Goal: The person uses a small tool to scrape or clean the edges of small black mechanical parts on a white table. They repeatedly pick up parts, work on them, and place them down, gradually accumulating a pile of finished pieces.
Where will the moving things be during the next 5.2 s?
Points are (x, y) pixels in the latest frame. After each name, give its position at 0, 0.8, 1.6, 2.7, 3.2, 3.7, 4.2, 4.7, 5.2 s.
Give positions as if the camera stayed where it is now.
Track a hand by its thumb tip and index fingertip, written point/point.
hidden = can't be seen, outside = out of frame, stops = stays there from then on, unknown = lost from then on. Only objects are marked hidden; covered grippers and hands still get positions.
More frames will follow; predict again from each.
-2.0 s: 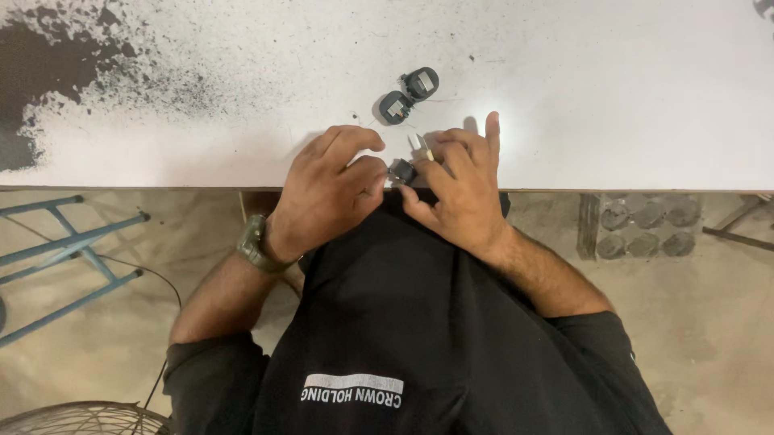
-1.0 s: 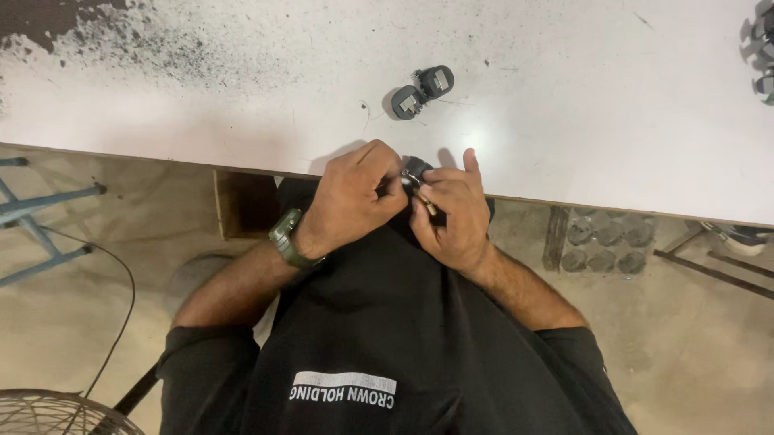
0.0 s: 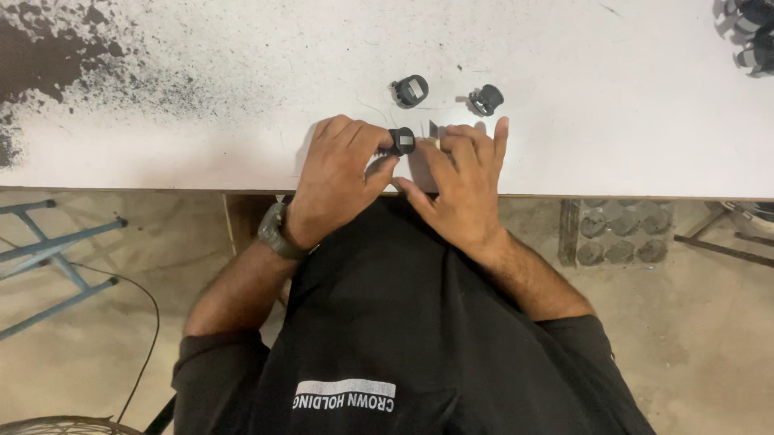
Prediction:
small scraper blade with yellowish handle: (435, 137) (434, 140) (427, 195) hidden (428, 139) (426, 144) (418, 147) (426, 139) (423, 202)
small black bobbin part: (402, 141) (408, 161) (410, 157) (399, 159) (399, 155) (396, 159) (397, 165) (400, 163) (407, 166)
left hand: (391, 159)/(387, 143) (398, 176)/(396, 166) (398, 174)/(394, 172) (383, 174)/(383, 169) (379, 165)/(376, 160) (377, 161)/(376, 162) (386, 178)/(389, 173) (381, 170)/(375, 166) (392, 177)/(386, 171)
right hand: (401, 184)/(420, 144) (405, 179)/(420, 151) (417, 185)/(419, 180) (410, 180)/(402, 180) (401, 172)/(412, 145) (401, 175)/(412, 154) (401, 181)/(409, 158) (410, 181)/(415, 155) (413, 192)/(418, 186)

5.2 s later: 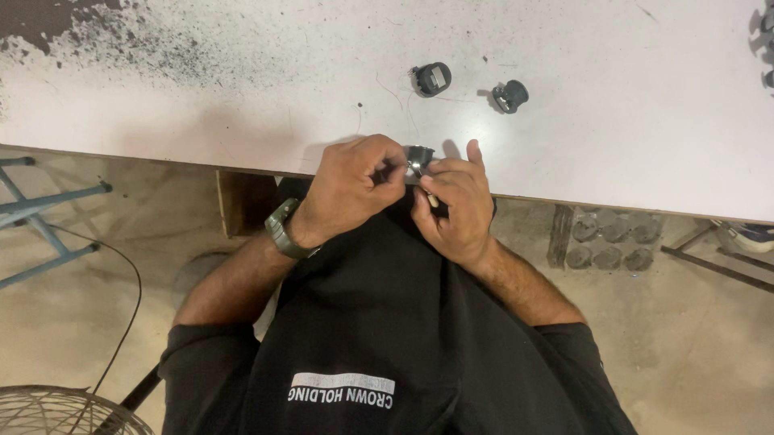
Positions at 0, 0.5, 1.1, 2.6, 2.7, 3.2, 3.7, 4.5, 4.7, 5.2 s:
small scraper blade with yellowish handle: (431, 198) (435, 201) (454, 133) (432, 181) (432, 183) (429, 185) (431, 193) (436, 163) (437, 157) (440, 137)
small black bobbin part: (418, 160) (424, 162) (524, 126) stops
small black bobbin part: (432, 79) (432, 79) (415, 139) (413, 144) (414, 145) (413, 147) (414, 148) (414, 147) (413, 148) (414, 158)
left hand: (402, 170)/(397, 163) (409, 175)/(405, 166) (420, 151)/(416, 117) (399, 161)/(396, 159) (397, 160)/(394, 160) (400, 160)/(396, 156) (397, 164)/(396, 159) (391, 153)/(388, 146) (388, 154)/(386, 150) (393, 165)/(387, 161)
right hand: (420, 187)/(428, 181) (429, 190)/(427, 184) (417, 181)/(438, 142) (425, 172)/(424, 162) (422, 171)/(423, 165) (420, 177)/(421, 170) (421, 172)/(420, 174) (411, 162)/(424, 135) (411, 164)/(425, 139) (414, 173)/(423, 145)

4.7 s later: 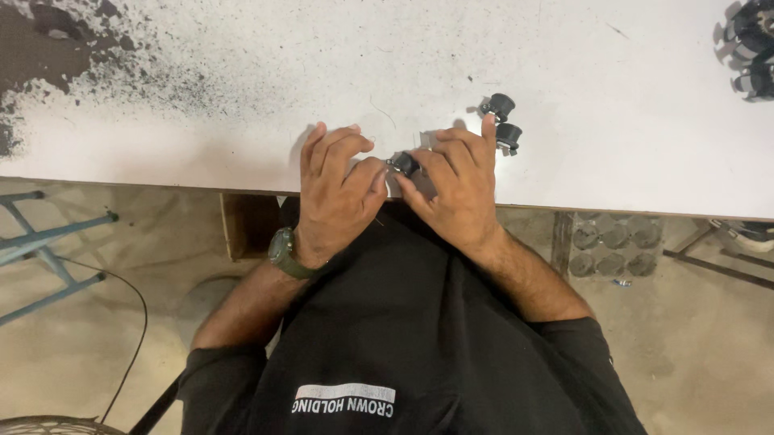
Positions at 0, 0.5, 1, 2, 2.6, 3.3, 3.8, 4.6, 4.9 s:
small scraper blade with yellowish handle: (425, 171) (427, 152) (419, 206) (439, 114) (470, 172) (414, 149) (416, 150) (415, 204) (417, 204)
small black bobbin part: hidden hidden hidden hidden (382, 137) (392, 174) stops
small black bobbin part: hidden hidden hidden hidden (345, 118) (345, 82) stops
left hand: (379, 170)/(377, 167) (384, 180)/(378, 176) (389, 183)/(377, 178) (272, 28)/outside (399, 169)/(366, 136) (389, 198)/(389, 148) (400, 203)/(407, 193) (385, 187)/(380, 177) (383, 185)/(381, 182)
right hand: (402, 179)/(414, 154) (405, 187)/(412, 160) (412, 198)/(413, 194) (444, 120)/(445, 100) (474, 183)/(474, 179) (395, 195)/(401, 159) (402, 195)/(405, 163) (412, 202)/(418, 193) (408, 197)/(411, 191)

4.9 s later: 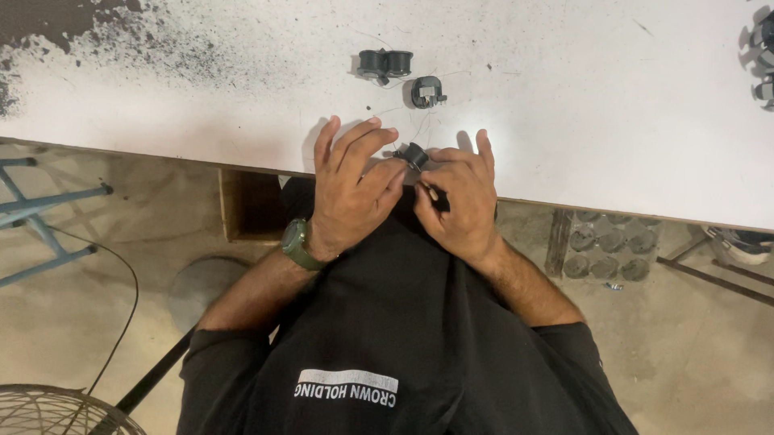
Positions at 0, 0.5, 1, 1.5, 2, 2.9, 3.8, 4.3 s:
small scraper blade with yellowish handle: (431, 192) (430, 199) (427, 197) (431, 195) (429, 196) (423, 116) (426, 140) (435, 146)
small black bobbin part: (412, 156) (413, 159) (410, 156) (410, 158) (411, 156) (397, 148) (403, 163) (412, 167)
left hand: (398, 170)/(397, 167) (403, 175)/(401, 176) (395, 172)/(393, 169) (398, 171)/(396, 169) (397, 171)/(393, 165) (384, 173)/(381, 169) (379, 171)/(377, 172) (390, 170)/(388, 165)
right hand: (422, 185)/(426, 178) (418, 188)/(420, 185) (419, 190)/(422, 187) (422, 184)/(423, 184) (424, 182)/(422, 182) (407, 168)/(406, 122) (401, 179)/(415, 156) (409, 183)/(422, 157)

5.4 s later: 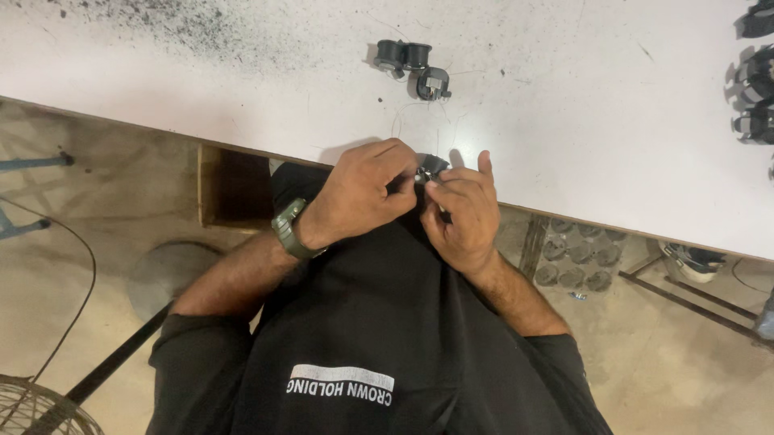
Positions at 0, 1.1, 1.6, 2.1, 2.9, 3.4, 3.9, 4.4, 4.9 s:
small scraper blade with yellowish handle: (440, 208) (453, 148) (440, 201) (436, 203) (435, 205) (463, 153) (444, 146) (436, 150) (448, 180)
small black bobbin part: (432, 168) (603, 85) stops
small black bobbin part: (432, 83) (433, 162) (433, 163) (433, 164) (428, 161) (426, 152) (424, 163) (423, 168) (430, 163)
left hand: (408, 178)/(407, 170) (411, 173)/(417, 162) (411, 178)/(413, 174) (419, 178)/(420, 175) (410, 173)/(411, 170) (402, 166)/(400, 142) (408, 164)/(410, 157) (407, 171)/(411, 166) (405, 173)/(401, 169)
right hand: (435, 190)/(435, 186) (421, 180)/(442, 154) (431, 192)/(440, 188) (427, 193)/(435, 188) (428, 187)/(431, 190) (445, 179)/(452, 160) (417, 179)/(432, 156) (413, 186)/(430, 162) (432, 192)/(442, 184)

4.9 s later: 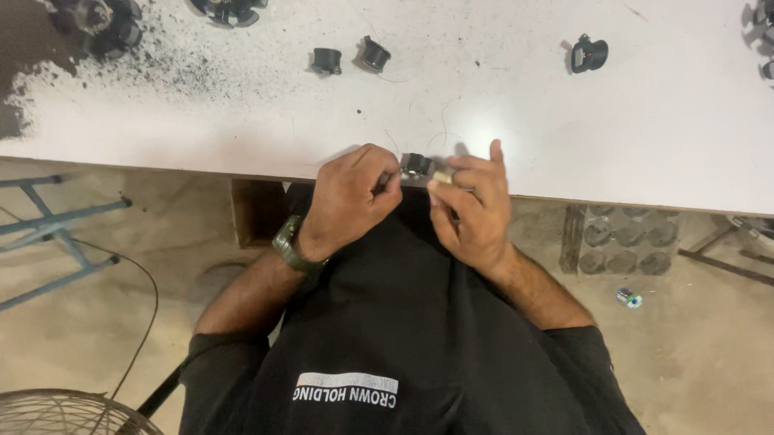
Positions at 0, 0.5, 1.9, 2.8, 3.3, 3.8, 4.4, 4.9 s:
small scraper blade with yellowish handle: (440, 178) (435, 202) (442, 142) (429, 195) (426, 197) (424, 202) (455, 155) (432, 130)
small black bobbin part: (416, 164) (422, 169) (553, 48) stops
small black bobbin part: (373, 54) (373, 54) (413, 158) (412, 160) (412, 162) (410, 158) stops
left hand: (396, 177)/(389, 173) (405, 179)/(398, 175) (393, 183)/(400, 165) (394, 175)/(392, 170) (399, 173)/(395, 171) (394, 169)/(392, 168) (396, 165)/(389, 141) (400, 165)/(397, 157)
right hand: (427, 192)/(433, 182) (427, 191)/(431, 190) (417, 177)/(430, 151) (420, 187)/(424, 180) (418, 189)/(422, 182) (417, 186)/(417, 187) (441, 172)/(445, 158) (407, 169)/(422, 146)

